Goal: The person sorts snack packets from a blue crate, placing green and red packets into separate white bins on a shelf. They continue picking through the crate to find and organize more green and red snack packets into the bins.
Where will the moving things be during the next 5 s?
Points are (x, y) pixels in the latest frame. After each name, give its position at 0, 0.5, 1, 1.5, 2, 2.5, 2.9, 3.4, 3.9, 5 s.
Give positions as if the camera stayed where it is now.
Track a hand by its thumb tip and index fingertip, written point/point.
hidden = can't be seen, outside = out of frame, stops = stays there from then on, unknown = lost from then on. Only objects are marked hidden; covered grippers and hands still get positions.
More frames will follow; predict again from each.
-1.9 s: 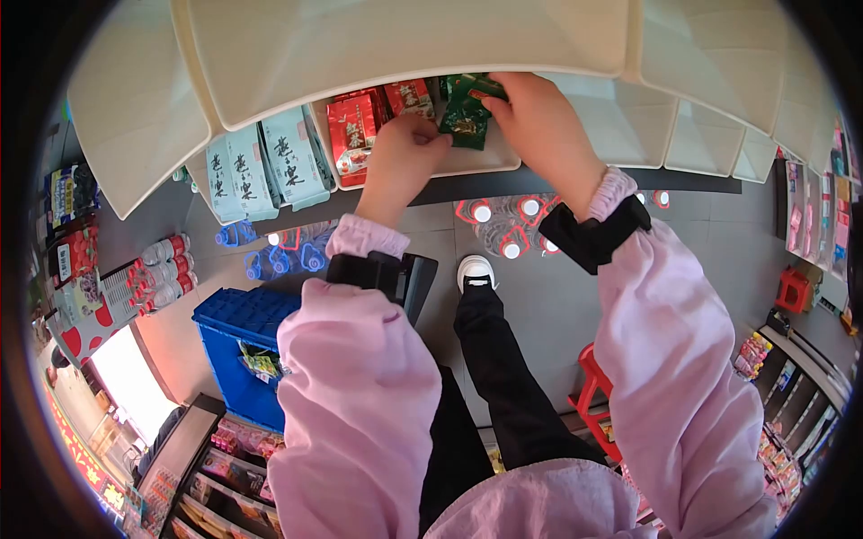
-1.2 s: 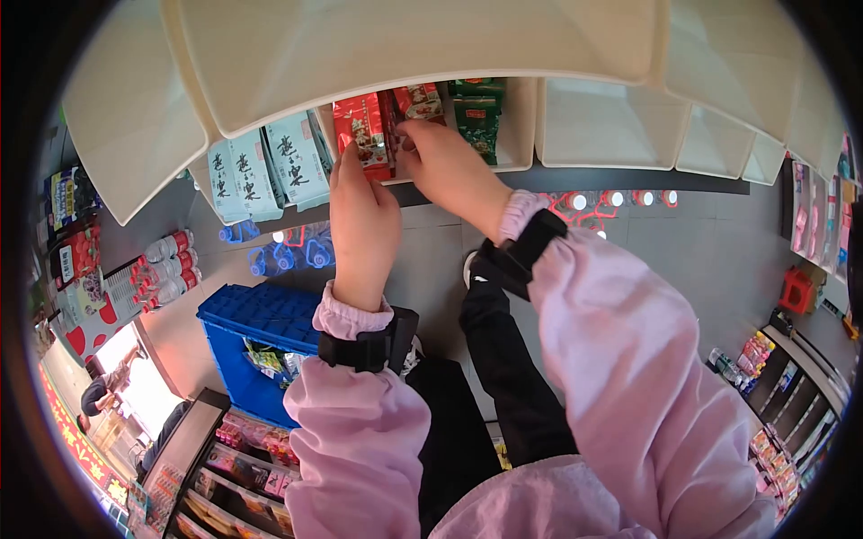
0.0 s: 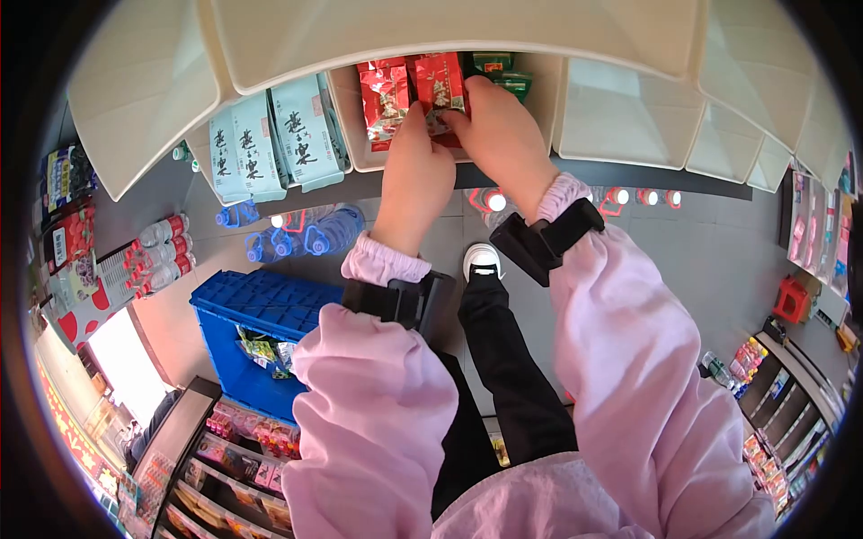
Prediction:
red snack packet: (440, 92) (434, 95) (434, 96) (439, 109) (445, 121) stops
left hand: (423, 141)/(424, 104) (429, 140)/(420, 102) (413, 151)/(414, 106) (500, 110)/(510, 95) (480, 71)/(485, 65) (465, 28)/(475, 35) (473, 11)/(482, 24) (496, 3)/(506, 15) outside (498, 17)/(519, 45)
right hand: (455, 117)/(470, 104) (457, 128)/(463, 112) (454, 136)/(467, 115) (511, 142)/(547, 112) (519, 145)/(541, 118) (514, 121)/(545, 93) (518, 117)/(548, 94) (514, 123)/(552, 89) (520, 146)/(553, 107) (543, 181)/(562, 132)

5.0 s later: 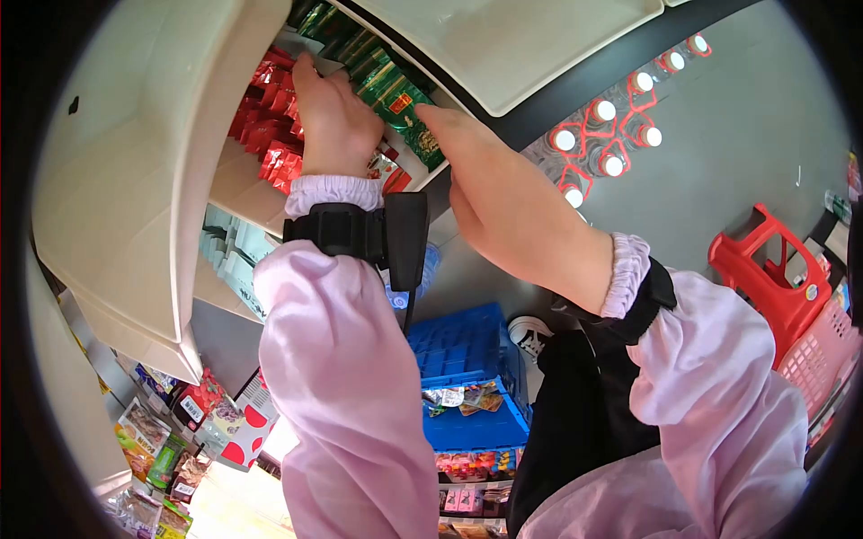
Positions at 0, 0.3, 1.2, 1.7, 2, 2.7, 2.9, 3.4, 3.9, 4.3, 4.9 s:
red snack packet: (386, 168) (386, 168) (386, 168) (386, 168) (386, 168) (386, 168) (386, 168) (386, 168) (352, 164) (345, 152) (337, 162)
left hand: (304, 56)/(364, 44) (325, 79)/(383, 63) (290, 56)/(357, 39) (266, 180)/(316, 126) (357, 387)/(366, 338) (450, 449)/(450, 439) (462, 457)/(463, 447) (412, 455)/(412, 443) (327, 262)/(309, 220) (348, 210)/(343, 182) (351, 274)/(325, 236)
right hand: (463, 183)/(431, 113) (432, 174)/(416, 117) (452, 164)/(428, 104) (481, 209)/(445, 145) (481, 349)/(453, 316) (451, 449)/(438, 441) (462, 458)/(452, 451) (387, 408)/(375, 394) (363, 185)/(363, 157) (375, 167)/(371, 146) (384, 230)/(359, 190)

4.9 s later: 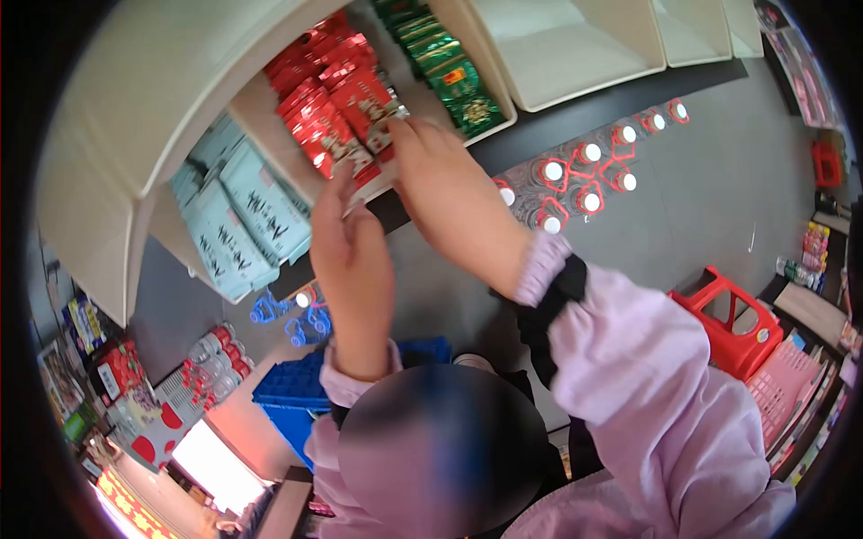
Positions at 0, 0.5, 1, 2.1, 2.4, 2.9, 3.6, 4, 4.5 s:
small blue packet with orange snack: hidden hidden hidden hidden hidden hidden (374, 405) (396, 399) (405, 416)
bright green pouch with clear window: (404, 394) (404, 394) (404, 394) (404, 394) (404, 394) (404, 394) (404, 394) (404, 394) (408, 372)
left hand: (361, 215)/(346, 169) (398, 447)/(382, 435) (421, 466)/(417, 458) (417, 418)/(406, 417) (414, 421)/(403, 417) (393, 418)/(390, 413) (367, 421)/(370, 410) (388, 415)/(393, 409) (402, 429)/(404, 423)
right hand: (411, 176)/(404, 128) (414, 438)/(395, 425) (418, 455)/(412, 450) (405, 425)/(399, 417) (406, 413)/(400, 402) (390, 388)/(390, 379) (381, 415)/(373, 400) (400, 405)/(396, 398) (424, 373)/(424, 361)

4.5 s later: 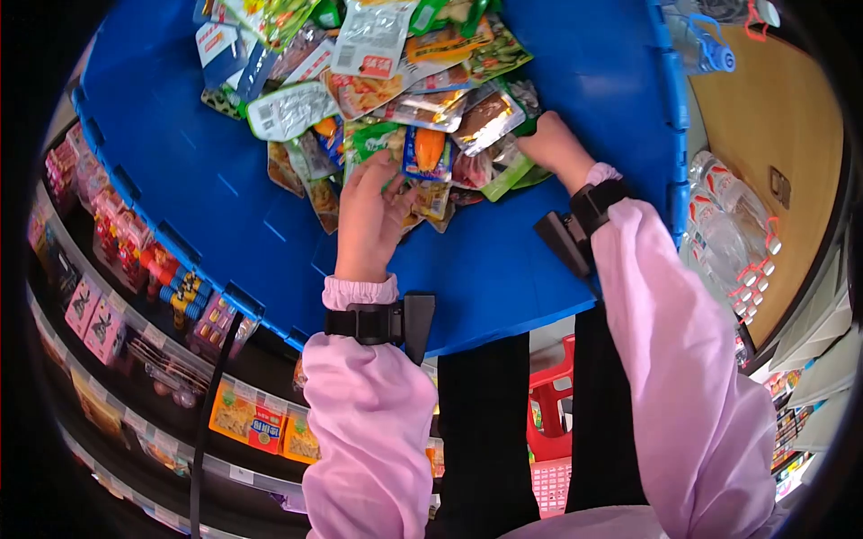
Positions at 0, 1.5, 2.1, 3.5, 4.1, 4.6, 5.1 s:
bright green pouch with clear window: (520, 110) (452, 237) hidden hidden hidden hidden hidden
left hand: (385, 164)/(390, 153) (436, 246)/(419, 202) unknown
right hand: (518, 140)/(530, 130) (469, 239)/(458, 214) unknown

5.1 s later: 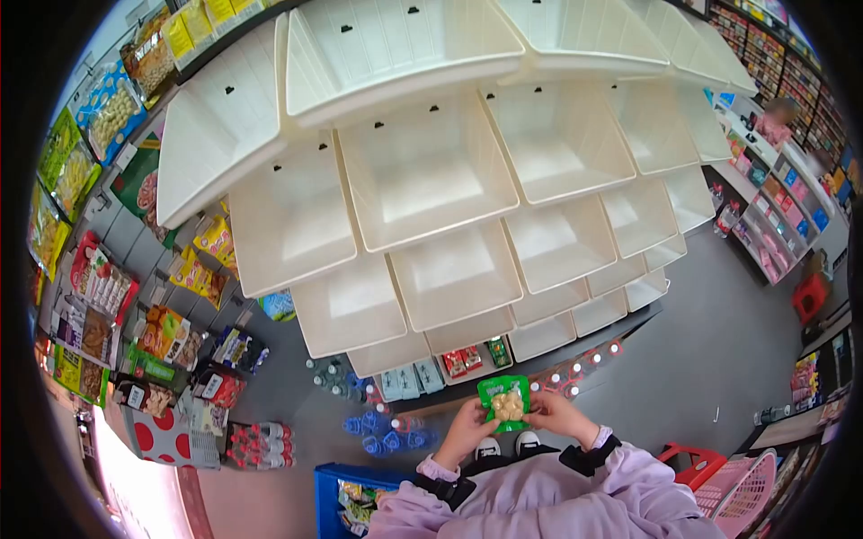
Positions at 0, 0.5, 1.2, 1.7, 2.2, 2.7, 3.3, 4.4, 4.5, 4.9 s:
bright green pouch with clear window: (506, 403) (516, 393) (577, 359) (547, 341) (529, 331) (517, 330) stops
left hand: (499, 421)/(491, 402) (508, 409)/(503, 391) (575, 374)/(565, 364) (546, 352)/(536, 347) (530, 329)/(527, 338) (537, 385)/(533, 377) (430, 520)/(429, 516) (395, 511)/(395, 507) (394, 507)/(395, 504) (391, 501)/(393, 500)
right hand: (524, 420)/(521, 406) (535, 412)/(533, 401) (590, 360)/(586, 360) (558, 341)/(556, 341) (540, 336)/(543, 339) (549, 364)/(542, 353) (450, 507)/(443, 505) (391, 507)/(388, 502) (388, 505)/(383, 501) (388, 485)/(387, 483)

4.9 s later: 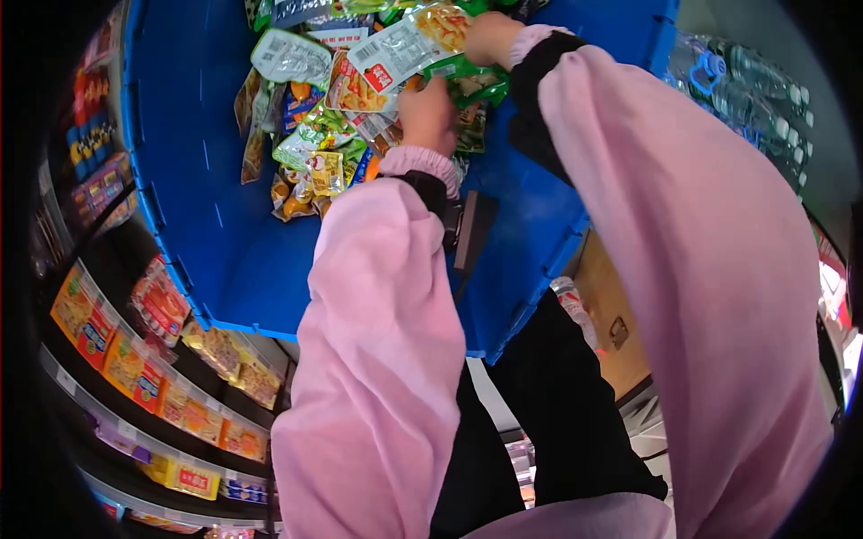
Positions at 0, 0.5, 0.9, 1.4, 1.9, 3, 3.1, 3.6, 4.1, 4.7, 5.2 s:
bright green pouch with clear window: (471, 81) (471, 87) (458, 126) (327, 387) (502, 523) (638, 437) (637, 431) (654, 431) (645, 439) stops
left hand: (440, 73)/(442, 74) (436, 65)/(439, 72) (419, 95)/(439, 97) (287, 410)/(325, 386) outside/(549, 519) (646, 440)/(645, 432) (646, 432)/(649, 425) (640, 438)/(655, 427) (571, 472)/(585, 468) (357, 464)/(373, 444) (238, 294)/(254, 258)
right hand: (487, 54)/(488, 49) (479, 61)/(480, 57) (471, 104)/(456, 79) (377, 466)/(406, 430) outside/(569, 527) (648, 446)/(644, 436) (647, 437)/(643, 428) (646, 442)/(648, 429) (593, 476)/(611, 465) (469, 497)/(487, 474) (426, 394)/(428, 348)

